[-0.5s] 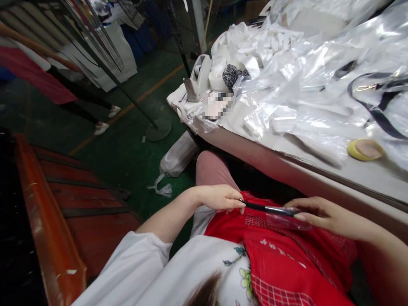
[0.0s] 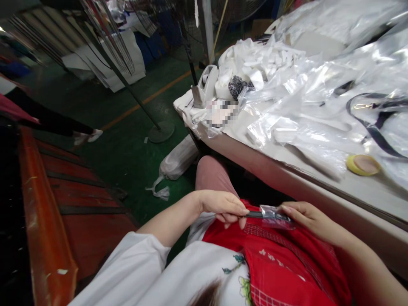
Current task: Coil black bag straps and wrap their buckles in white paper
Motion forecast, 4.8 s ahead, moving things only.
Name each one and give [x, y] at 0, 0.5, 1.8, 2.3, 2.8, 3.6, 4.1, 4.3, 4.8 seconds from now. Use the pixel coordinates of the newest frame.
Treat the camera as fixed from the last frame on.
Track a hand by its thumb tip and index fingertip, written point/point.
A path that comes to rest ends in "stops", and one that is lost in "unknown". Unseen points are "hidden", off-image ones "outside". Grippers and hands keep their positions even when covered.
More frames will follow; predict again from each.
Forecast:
black strap in clear plastic sleeve: [266, 215] [266, 192] [263, 169] [239, 166] [267, 173] [266, 175] [246, 164] [241, 156] [282, 184]
left hand: [251, 208]/[243, 226] [265, 177]/[269, 183] [247, 145]/[250, 157] [211, 134]/[221, 141] [260, 177]/[260, 177] [262, 186]/[260, 187] [229, 134]/[259, 153] [219, 122]/[250, 134] unknown
right hand: [281, 212]/[282, 223] [263, 207]/[261, 223] unknown

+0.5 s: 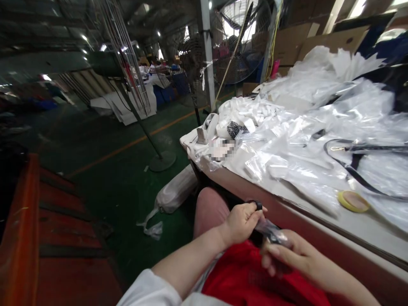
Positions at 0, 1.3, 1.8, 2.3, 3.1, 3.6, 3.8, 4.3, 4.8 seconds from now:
black strap in clear plastic sleeve: [268, 228] [262, 204] [240, 200] [267, 208] [266, 210] [247, 198] [242, 191] [281, 219] [232, 179]
left hand: [265, 212]/[271, 218] [246, 180]/[249, 191] [214, 169]/[223, 176] [260, 211]/[261, 211] [263, 221]/[262, 222] [231, 173]/[257, 189] [223, 164]/[247, 174] unknown

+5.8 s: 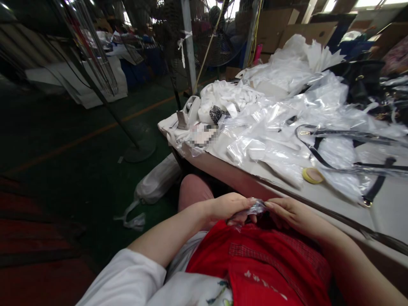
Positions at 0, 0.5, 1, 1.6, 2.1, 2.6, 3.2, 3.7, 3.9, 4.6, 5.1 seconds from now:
black strap in clear plastic sleeve: [256, 208] [255, 202] [255, 233] [249, 233] [250, 232] [249, 238] [251, 237] [244, 237] [246, 242] [260, 249] [260, 247]
white paper strip: hidden hidden hidden hidden [287, 158] [280, 229] [267, 260] [259, 250] [258, 253] [258, 219] [265, 222]
left hand: [256, 199]/[254, 224] [243, 180]/[258, 195] [254, 213]/[261, 213] [254, 217]/[252, 226] [256, 215]/[255, 227] [251, 214]/[255, 223] [249, 216]/[255, 223] [248, 217]/[253, 223] [252, 220]/[258, 225] [266, 224]/[262, 238] [269, 217]/[259, 234]
right hand: [268, 204]/[270, 220] [260, 198]/[248, 197] [255, 236]/[250, 232] [260, 219]/[257, 219] [289, 159]/[286, 160] [265, 230]/[262, 229] [264, 249]/[254, 243] [257, 246]/[248, 236] [260, 246]/[248, 239] [254, 208]/[253, 218] [272, 216]/[264, 217]

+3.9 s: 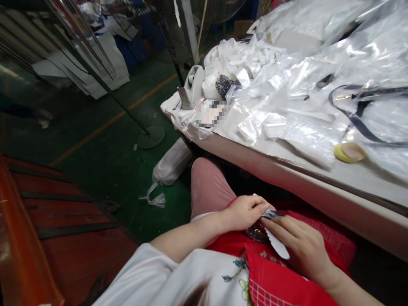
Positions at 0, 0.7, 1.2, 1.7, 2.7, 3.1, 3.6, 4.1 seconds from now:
black strap in clear plastic sleeve: [260, 226] [277, 235] [277, 233] [267, 231] [274, 231] [278, 236] [277, 236] [283, 237]
white paper strip: [275, 239] [275, 203] [283, 208] [282, 204] [279, 202] [285, 207] [285, 206] [289, 212]
left hand: [267, 205]/[274, 209] [284, 210]/[279, 223] [289, 203]/[275, 219] [289, 202]/[271, 219] [284, 201]/[275, 217] [280, 206]/[276, 220] [285, 207]/[277, 219] [287, 216]/[280, 221]
right hand: [277, 233]/[263, 224] [271, 193]/[269, 202] [292, 202]/[282, 202] [286, 222]/[274, 214] [286, 200]/[278, 198] [298, 201]/[284, 197] [289, 206]/[282, 207] [294, 207]/[288, 212]

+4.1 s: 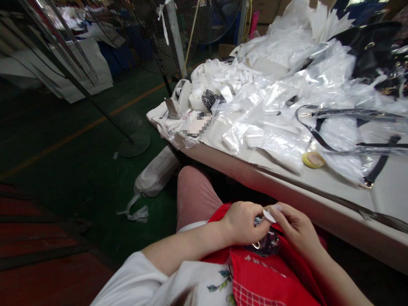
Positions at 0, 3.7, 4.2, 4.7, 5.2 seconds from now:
black strap in clear plastic sleeve: [344, 119] [241, 201] [271, 215] [257, 188] [229, 193]
left hand: [267, 220]/[262, 225] [193, 157]/[194, 157] [259, 207]/[261, 210] [243, 205]/[243, 218] [229, 190]/[242, 193]
right hand: [272, 210]/[268, 216] [290, 210]/[284, 234] [277, 151]/[269, 157] [266, 163]/[253, 168] [235, 192]/[231, 210]

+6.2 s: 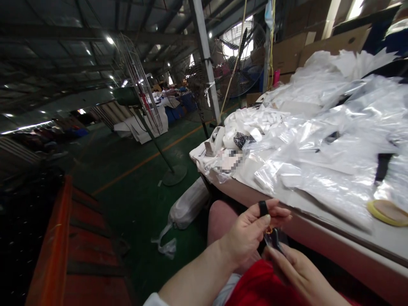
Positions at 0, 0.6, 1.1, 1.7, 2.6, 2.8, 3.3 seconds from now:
black strap in clear plastic sleeve: [270, 231] [295, 243] [277, 243] [286, 233] [249, 202] [239, 203] [277, 225]
left hand: [272, 219]/[277, 203] [296, 263]/[313, 249] [276, 221]/[284, 220] [286, 242]/[293, 237] [222, 182]/[233, 188] [226, 179]/[236, 179] [263, 202]/[282, 235]
right hand: [269, 251]/[269, 268] [277, 255]/[267, 252] [281, 262]/[286, 288] [285, 246]/[289, 271] [269, 243]/[264, 230] unknown

